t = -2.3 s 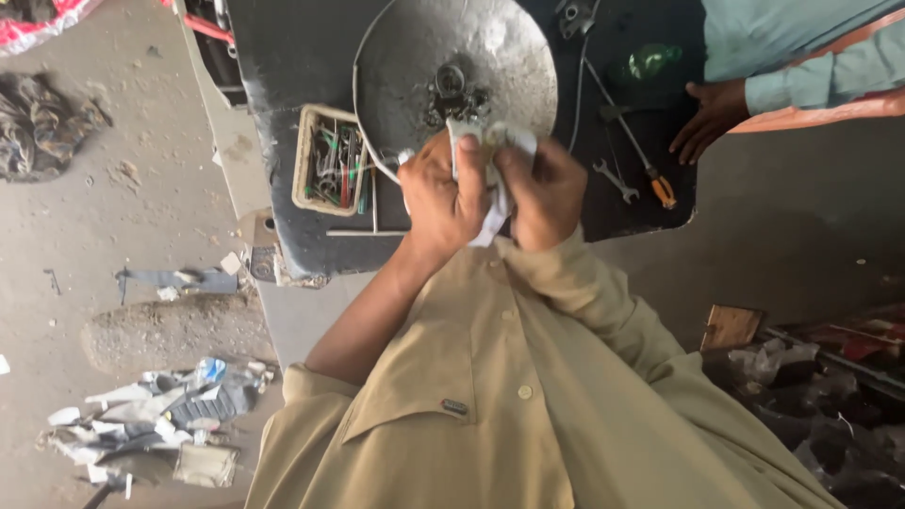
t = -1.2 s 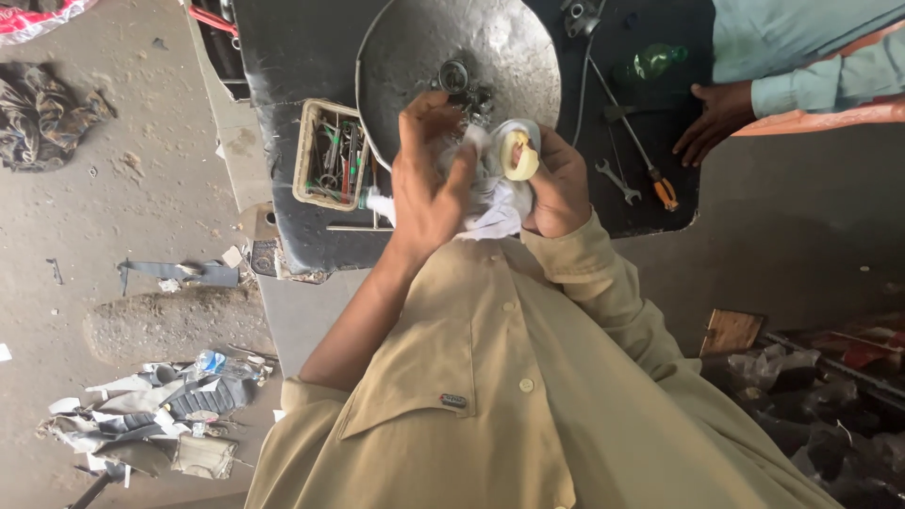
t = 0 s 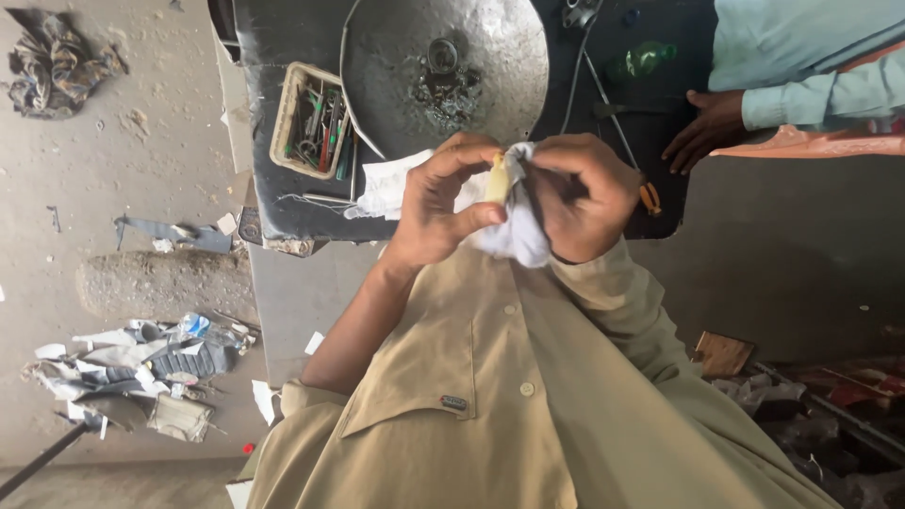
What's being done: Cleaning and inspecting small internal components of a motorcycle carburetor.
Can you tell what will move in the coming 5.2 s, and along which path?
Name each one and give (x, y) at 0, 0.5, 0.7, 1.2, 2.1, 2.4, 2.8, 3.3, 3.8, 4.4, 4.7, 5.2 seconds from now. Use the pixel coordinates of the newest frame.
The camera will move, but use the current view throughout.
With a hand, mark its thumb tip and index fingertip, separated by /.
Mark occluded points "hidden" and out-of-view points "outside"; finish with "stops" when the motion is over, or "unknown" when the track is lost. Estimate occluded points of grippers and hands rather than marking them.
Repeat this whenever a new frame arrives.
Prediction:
cream plastic carburetor float: (498, 182) (563, 196) (573, 191) (579, 194) (591, 187) (581, 196) (572, 187) (559, 195) (559, 205) (559, 220) (562, 224) (558, 215)
white cleaning rag: (495, 215) (549, 246) (553, 232) (574, 223) (569, 210) (592, 236) (598, 223) (585, 222) (566, 218) (614, 225) (577, 224) (583, 236)
left hand: (502, 218)/(501, 156) (580, 229)/(563, 166) (592, 222)/(574, 160) (597, 222)/(567, 158) (606, 220)/(570, 160) (594, 231)/(563, 167) (575, 210)/(546, 173) (564, 217)/(531, 193) (562, 217)/(525, 176) (566, 245)/(490, 226) (572, 252)/(502, 217) (567, 240)/(504, 221)
right hand: (531, 171)/(531, 162) (577, 210)/(564, 188) (580, 187)/(581, 169) (601, 187)/(592, 176) (587, 200)/(607, 182) (603, 221)/(595, 203) (580, 197)/(587, 184) (570, 195)/(570, 181) (563, 203)/(559, 200) (644, 192)/(639, 175) (595, 212)/(584, 203) (600, 213)/(585, 198)

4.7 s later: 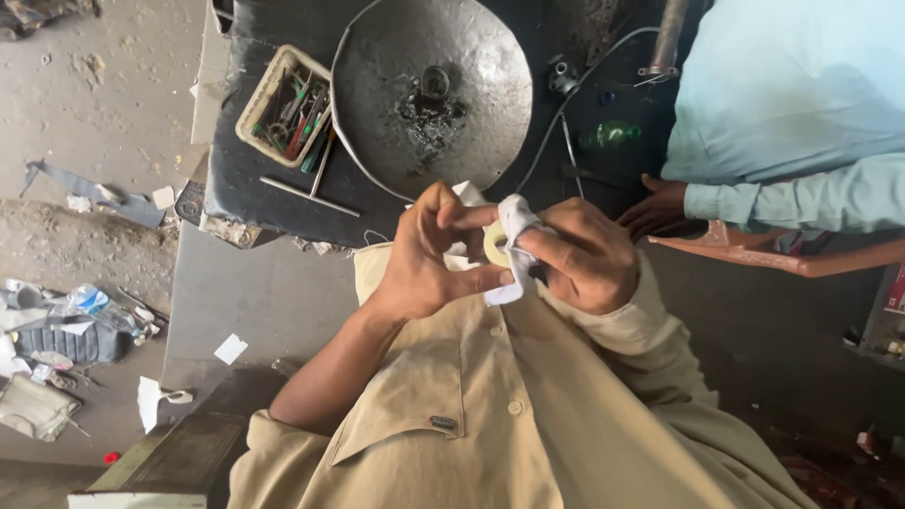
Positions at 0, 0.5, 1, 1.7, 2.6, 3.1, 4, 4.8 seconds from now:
cream plastic carburetor float: (501, 243) (500, 236) (505, 237) (503, 219) (439, 142) (430, 146) (459, 175) (497, 169)
white cleaning rag: (515, 246) (518, 260) (527, 247) (508, 243) (545, 245) (395, 192) (479, 157) (457, 169)
left hand: (504, 273)/(445, 224) (503, 262)/(447, 231) (511, 267)/(445, 239) (489, 237)/(484, 217) (398, 128)/(446, 133) (413, 174)/(424, 114) (457, 222)/(456, 140) (439, 189)/(448, 138)
right hand: (533, 240)/(524, 225) (538, 243)/(526, 223) (547, 252)/(551, 207) (530, 218)/(518, 210) (598, 191)/(588, 177) (436, 171)/(432, 140) (482, 186)/(492, 153) (509, 167)/(502, 144)

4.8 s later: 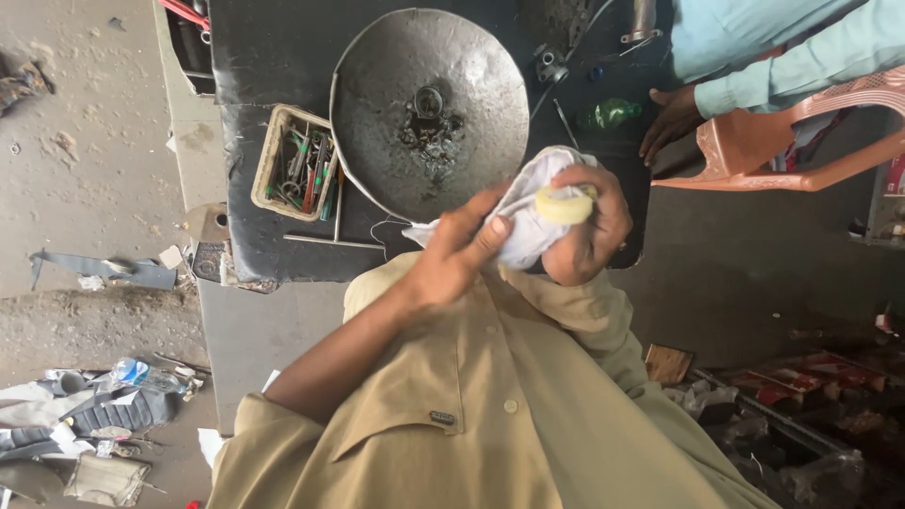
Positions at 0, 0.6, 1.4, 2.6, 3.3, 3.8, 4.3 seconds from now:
cream plastic carburetor float: (564, 205) hidden hidden (556, 183) (495, 212) (547, 171) (508, 165)
white cleaning rag: (526, 212) (486, 184) (446, 190) (494, 212) (466, 208) (456, 188) (474, 198)
left hand: (515, 234)/(509, 184) (525, 228)/(509, 157) (446, 214)/(486, 131) (462, 199)/(475, 188) (481, 176)/(491, 174) (450, 164)/(465, 148) (448, 152)/(497, 145)
right hand: (577, 202)/(563, 181) (523, 187)/(537, 159) (504, 190)/(500, 176) (550, 198)/(554, 171) (490, 225)/(497, 199) (582, 183)/(552, 170) (478, 189)/(490, 148)

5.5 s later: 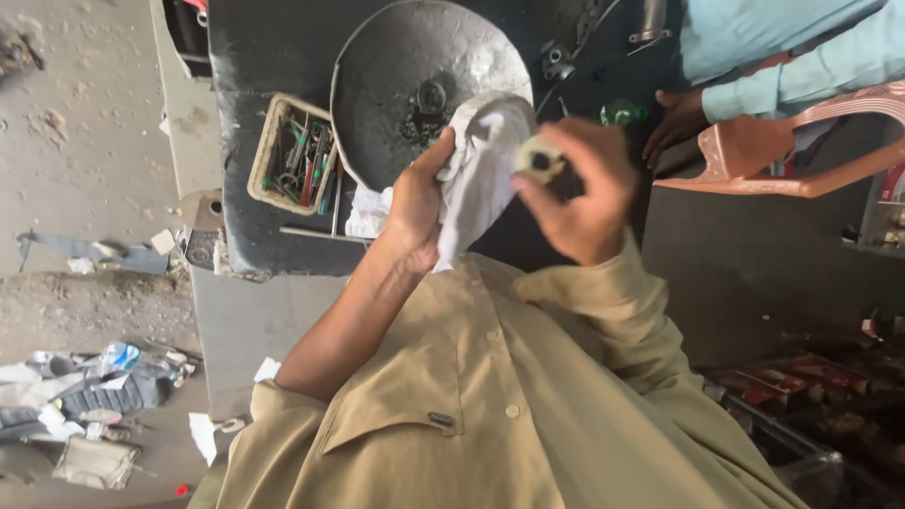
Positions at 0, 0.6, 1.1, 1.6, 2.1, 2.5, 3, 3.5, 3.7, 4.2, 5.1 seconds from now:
cream plastic carburetor float: (539, 160) (493, 192) (521, 164) (490, 198) (519, 159) (546, 208) (530, 210) (582, 244) (601, 273) (677, 362) (508, 178)
white cleaning rag: (474, 175) (469, 202) (480, 192) (471, 188) (477, 204) (489, 231) (474, 234) (501, 232) (510, 259) (534, 276) (393, 168)
left hand: (451, 127)/(499, 130) (474, 157)/(503, 154) (473, 151)/(512, 148) (471, 153)/(508, 154) (476, 158)/(514, 158) (501, 190)/(536, 191) (515, 202)/(531, 185) (507, 197)/(541, 189) (519, 212)/(565, 206) (539, 339)/(573, 306) (499, 157)/(496, 144)
right hand: (499, 196)/(521, 152) (487, 209)/(488, 153) (492, 197)/(517, 139) (495, 189)/(529, 126) (493, 201)/(532, 142) (516, 244)/(621, 162) (506, 223)/(569, 175) (553, 273)/(686, 202) (558, 327)/(760, 247) (569, 331)/(664, 247) (494, 191)/(541, 133)

